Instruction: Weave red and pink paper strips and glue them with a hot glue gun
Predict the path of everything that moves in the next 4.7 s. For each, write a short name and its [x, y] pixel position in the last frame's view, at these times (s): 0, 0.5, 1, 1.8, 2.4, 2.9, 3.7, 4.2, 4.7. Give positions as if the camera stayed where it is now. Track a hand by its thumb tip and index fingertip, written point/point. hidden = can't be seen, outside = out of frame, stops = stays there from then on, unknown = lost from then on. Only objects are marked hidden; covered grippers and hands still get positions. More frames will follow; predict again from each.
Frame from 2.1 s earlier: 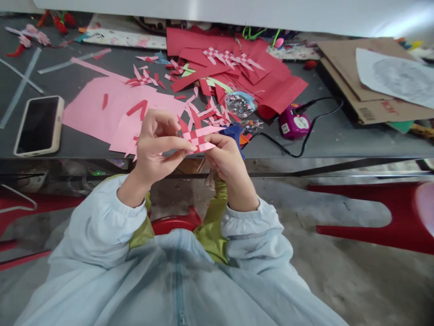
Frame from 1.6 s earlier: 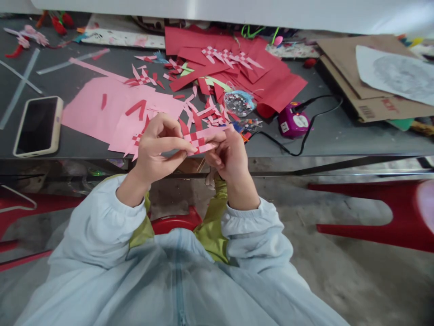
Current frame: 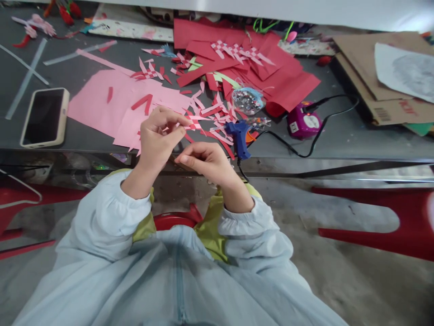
red and pink woven paper fish: [191, 122] [184, 113] [189, 122] [194, 140] [172, 115] [182, 120] [189, 125] [196, 133] [190, 132]
left hand: [190, 124]/[187, 127] [176, 114]/[172, 110] [193, 121]/[175, 129] [193, 137]/[179, 142] [171, 111]/[155, 124] [184, 117]/[167, 128] [189, 119]/[175, 131] [198, 131]/[185, 139] [195, 124]/[178, 135]
right hand: [177, 160]/[178, 166] [181, 177]/[185, 174] [202, 137]/[198, 126] [202, 137]/[201, 145] [204, 134]/[197, 138] [182, 164]/[183, 148] [196, 138]/[198, 148] [193, 140]/[197, 149] [189, 144]/[195, 156]

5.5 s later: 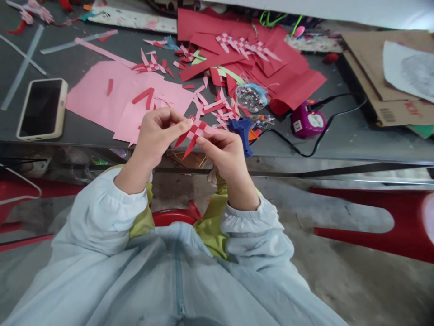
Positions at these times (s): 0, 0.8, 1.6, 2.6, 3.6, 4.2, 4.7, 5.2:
red and pink woven paper fish: [196, 129] [190, 117] [187, 115] [179, 115] [192, 127] [195, 130] [180, 112] [195, 128]
left hand: [198, 122]/[185, 131] [191, 113]/[173, 125] [188, 112]/[170, 123] [178, 112]/[163, 120] [190, 125]/[177, 130] [193, 129]/[181, 133] [180, 107]/[165, 119] [195, 125]/[181, 131]
right hand: [194, 138]/[195, 146] [204, 134]/[204, 136] [215, 126]/[215, 133] [181, 161]/[192, 170] [204, 131]/[203, 138] [193, 139]/[195, 146] [192, 140]/[199, 158] [190, 138]/[187, 148]

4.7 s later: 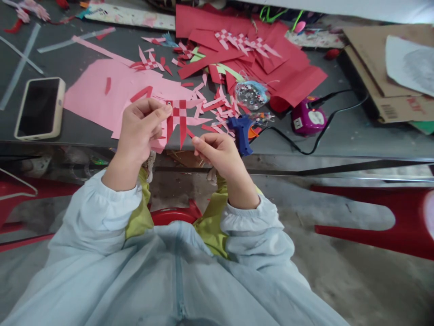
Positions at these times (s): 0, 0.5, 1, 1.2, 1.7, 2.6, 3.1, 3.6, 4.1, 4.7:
red and pink woven paper fish: [178, 110] [193, 127] [176, 108] [179, 109] [201, 128] [189, 113] [193, 118] [199, 123] [192, 109] [188, 106]
left hand: [178, 105]/[163, 117] [193, 123]/[179, 130] [177, 105]/[160, 117] [179, 106]/[164, 118] [201, 128]/[188, 133] [190, 112]/[173, 122] [193, 115]/[177, 128] [204, 126]/[187, 132] [197, 117]/[180, 128] [191, 116]/[178, 126]
right hand: [190, 138]/[198, 157] [188, 136]/[185, 146] [173, 173]/[182, 169] [173, 163]/[192, 175] [189, 136]/[187, 144] [177, 170]/[175, 160] [194, 135]/[188, 143] [200, 128]/[198, 134] [184, 147]/[189, 150] [186, 151]/[188, 138]

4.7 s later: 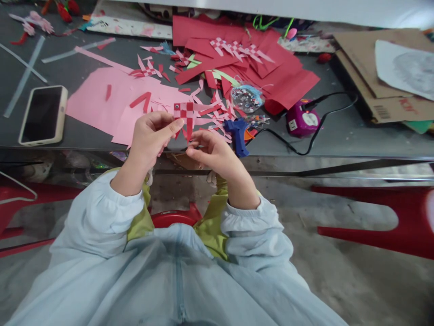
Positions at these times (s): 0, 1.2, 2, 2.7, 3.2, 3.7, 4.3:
red and pink woven paper fish: [185, 111] [186, 144] [181, 143] [182, 143] [188, 147] [185, 146] [194, 140]
left hand: [188, 121]/[176, 130] [183, 135]/[189, 132] [179, 134]/[190, 131] [179, 134]/[187, 132] [193, 143]/[195, 138] [191, 144]/[195, 140] [197, 149]/[186, 155]
right hand: [184, 154]/[186, 141] [200, 135]/[209, 135] [183, 152]/[186, 163] [198, 143]/[205, 132] [196, 153]/[193, 151] [194, 152]/[190, 150] [199, 140]/[203, 148]

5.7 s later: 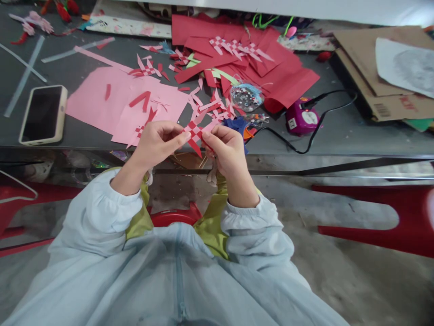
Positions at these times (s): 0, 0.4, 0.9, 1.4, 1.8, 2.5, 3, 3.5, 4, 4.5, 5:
red and pink woven paper fish: [194, 132] [192, 132] [101, 76] [113, 95] [138, 101] [138, 110] stops
red and pink woven paper fish: [140, 131] [140, 131] [140, 131] [140, 131] [140, 131] [140, 131] [140, 131] [140, 131] [140, 131] [140, 131] [151, 138]
left hand: [192, 138]/[184, 144] [187, 132]/[179, 140] [100, 73]/[98, 101] [115, 88]/[109, 106] [133, 102]/[131, 110] [139, 139]/[142, 131] [141, 139]/[141, 132] [142, 139]/[142, 132] [138, 149]/[134, 144] [136, 146]/[139, 150] [147, 148]/[150, 150]
right hand: [201, 132]/[207, 144] [203, 129]/[205, 141] [189, 139]/[202, 160] [147, 172]/[172, 174] [146, 174]/[167, 176] [148, 173]/[170, 175] [151, 172]/[172, 175] [153, 172]/[173, 175] [153, 172]/[173, 175] [154, 167]/[175, 172] [169, 144]/[167, 132]

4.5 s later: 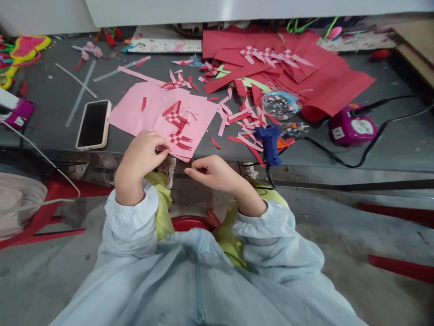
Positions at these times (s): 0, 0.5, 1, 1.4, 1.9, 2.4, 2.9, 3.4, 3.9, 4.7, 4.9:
red and pink woven paper fish: [176, 139] [184, 144] [189, 148] [189, 148] [189, 148] [183, 149] stops
left hand: [167, 151]/[169, 154] [178, 153]/[180, 155] [182, 157]/[183, 159] [182, 158]/[183, 159] [183, 156]/[182, 158] [196, 154]/[190, 151] [185, 148]/[184, 151] [179, 155]/[188, 156] [181, 153]/[186, 153] [187, 149]/[181, 153] [195, 147]/[183, 152]
right hand: [185, 171]/[205, 177] [199, 150]/[197, 138] [201, 147]/[207, 140] [203, 148]/[204, 144] [202, 150]/[201, 150] [200, 152]/[198, 154] [200, 154]/[197, 155] [213, 151]/[201, 142] [212, 156]/[208, 160] [225, 134]/[213, 134] [207, 147]/[199, 143]

